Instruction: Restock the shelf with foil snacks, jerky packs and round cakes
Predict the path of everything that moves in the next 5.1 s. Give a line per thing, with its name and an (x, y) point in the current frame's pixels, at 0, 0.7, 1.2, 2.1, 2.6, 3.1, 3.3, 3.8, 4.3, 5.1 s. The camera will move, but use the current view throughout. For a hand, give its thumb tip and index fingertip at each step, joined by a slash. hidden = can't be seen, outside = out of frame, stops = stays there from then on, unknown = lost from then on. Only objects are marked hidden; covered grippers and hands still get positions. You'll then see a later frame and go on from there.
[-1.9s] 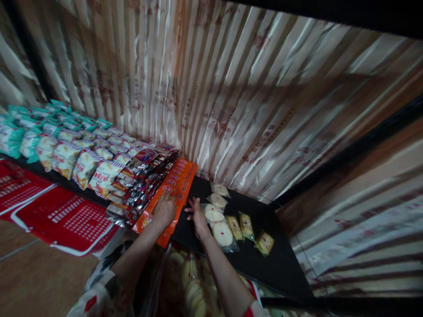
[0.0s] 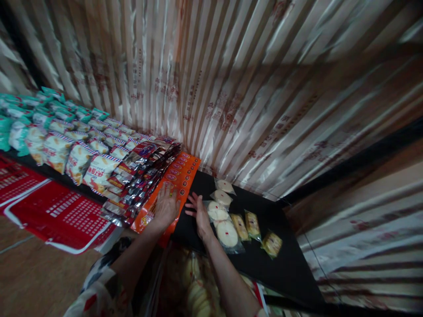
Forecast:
right hand: (201, 195)/(192, 193) (201, 192)/(192, 191) (190, 179)/(187, 175) (201, 191)/(196, 189) (196, 199)/(188, 197) (195, 200)/(187, 197) (196, 200)/(188, 196) (197, 201)/(188, 198) (196, 201)/(187, 199) (198, 183)/(193, 175)

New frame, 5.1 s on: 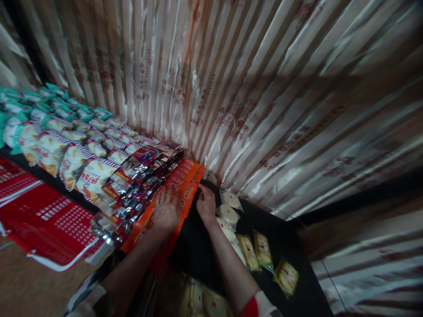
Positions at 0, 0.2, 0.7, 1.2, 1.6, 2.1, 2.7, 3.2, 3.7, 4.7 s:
left hand: (181, 203)/(179, 193) (182, 202)/(181, 192) (182, 203)/(180, 192) (182, 203)/(180, 192) (182, 203)/(180, 192) (182, 203)/(179, 191) (180, 204)/(177, 192) (181, 209)/(178, 195) (185, 219)/(180, 202) (207, 233)/(213, 223)
right hand: (202, 195)/(197, 185) (200, 191)/(193, 182) (198, 193)/(194, 184) (202, 195)/(199, 185) (198, 198)/(195, 187) (197, 209)/(194, 198) (191, 223)/(189, 210) (192, 242)/(185, 222) (198, 258)/(190, 242) (205, 255)/(197, 240)

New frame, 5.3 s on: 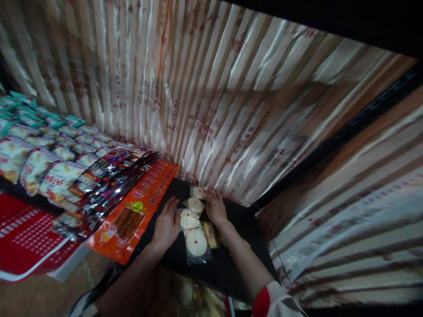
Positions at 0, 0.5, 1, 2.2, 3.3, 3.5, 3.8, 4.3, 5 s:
wrapped round white cake: (199, 192) (201, 191) (203, 185) (181, 178) stops
wrapped round white cake: (196, 205) (196, 205) (196, 205) (196, 205) (196, 205) (196, 205) (194, 201) (192, 190) (179, 187)
left hand: (175, 212)/(179, 201) (181, 218)/(185, 207) (182, 215)/(188, 202) (185, 209)/(186, 194) (180, 202)/(182, 196) (180, 208)/(184, 204) (183, 210)/(187, 204) (179, 200)/(178, 188) (176, 198)/(176, 190)
right hand: (210, 203)/(203, 192) (210, 197)/(204, 193) (208, 191)/(206, 190) (188, 186)/(191, 183) (199, 191)/(196, 188) (205, 210)/(196, 200) (202, 216)/(194, 201) (200, 193)/(196, 190) (186, 190)/(188, 188)

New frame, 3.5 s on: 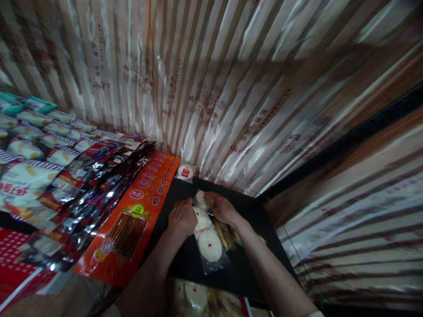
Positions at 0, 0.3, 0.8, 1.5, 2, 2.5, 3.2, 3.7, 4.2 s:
wrapped round white cake: (202, 199) (202, 198) (202, 188) (185, 184) (184, 178) stops
wrapped round white cake: (202, 220) (202, 220) (202, 220) (202, 220) (202, 220) (202, 220) (200, 219) (199, 205) (192, 194)
left hand: (189, 209)/(192, 203) (193, 211)/(196, 203) (188, 200)/(184, 185) (184, 198)/(182, 187) (186, 197)/(185, 189) (188, 201)/(188, 194) (190, 233)/(196, 210) (191, 205)/(194, 202) (183, 196)/(178, 185)
right hand: (215, 207)/(203, 196) (213, 215)/(202, 198) (211, 190)/(205, 186) (192, 185)/(194, 183) (192, 180)/(193, 179) (194, 182)/(196, 178) (209, 213)/(203, 206) (205, 216)/(200, 200) (195, 198)/(197, 198)

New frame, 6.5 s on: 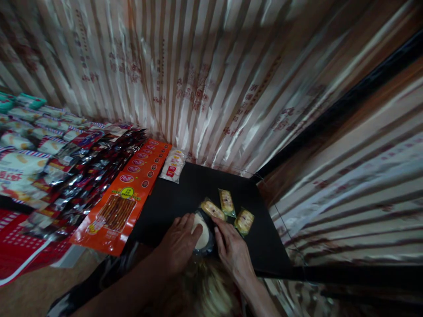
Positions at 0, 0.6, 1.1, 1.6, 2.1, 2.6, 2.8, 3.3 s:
wrapped round white cake: (201, 232) (201, 210) (198, 210) (173, 173) (168, 174) stops
left hand: (193, 245)/(201, 230) (202, 206)/(202, 206) (193, 204)/(191, 190) (172, 190)/(166, 173) (173, 185)/(169, 177) (180, 200)/(182, 192) (190, 222)/(198, 222) (176, 301)/(180, 299)
right hand: (217, 231)/(210, 217) (214, 222)/(213, 207) (199, 215)/(198, 211) (175, 179)/(180, 176) (174, 181)/(179, 176) (204, 198)/(201, 190) (216, 201)/(211, 194) outside/(175, 300)

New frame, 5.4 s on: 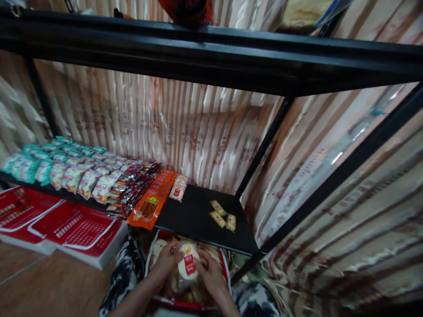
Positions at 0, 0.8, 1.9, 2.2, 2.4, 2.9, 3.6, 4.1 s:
wrapped round white cake: (188, 262) (180, 200) (176, 196) stops
wrapped round white cake: hidden hidden hidden (179, 268) (178, 274) (178, 269) (184, 254) (182, 238)
right hand: (195, 258)/(192, 253) (183, 200)/(184, 200) (188, 261)/(185, 257) (186, 272)/(183, 267) (183, 276)/(182, 277) (187, 267)/(185, 272) (189, 270)/(185, 263) (185, 234)/(183, 239)

